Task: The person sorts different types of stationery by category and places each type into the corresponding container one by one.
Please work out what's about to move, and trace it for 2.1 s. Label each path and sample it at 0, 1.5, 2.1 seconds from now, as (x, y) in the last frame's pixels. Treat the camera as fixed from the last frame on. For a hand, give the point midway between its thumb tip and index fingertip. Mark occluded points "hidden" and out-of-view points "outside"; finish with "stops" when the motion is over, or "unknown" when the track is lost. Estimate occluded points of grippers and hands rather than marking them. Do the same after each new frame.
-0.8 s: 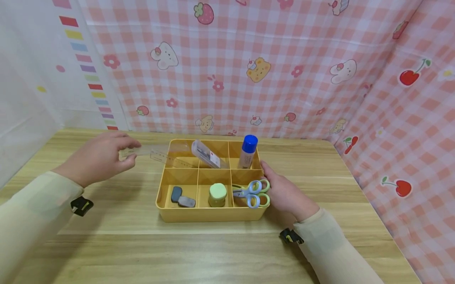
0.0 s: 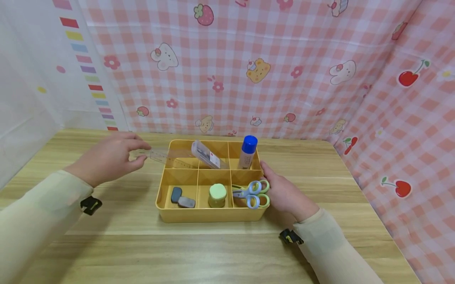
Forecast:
clear plastic ruler: (163, 154) (178, 161) (179, 162)
left hand: (152, 155) (165, 159) (169, 158)

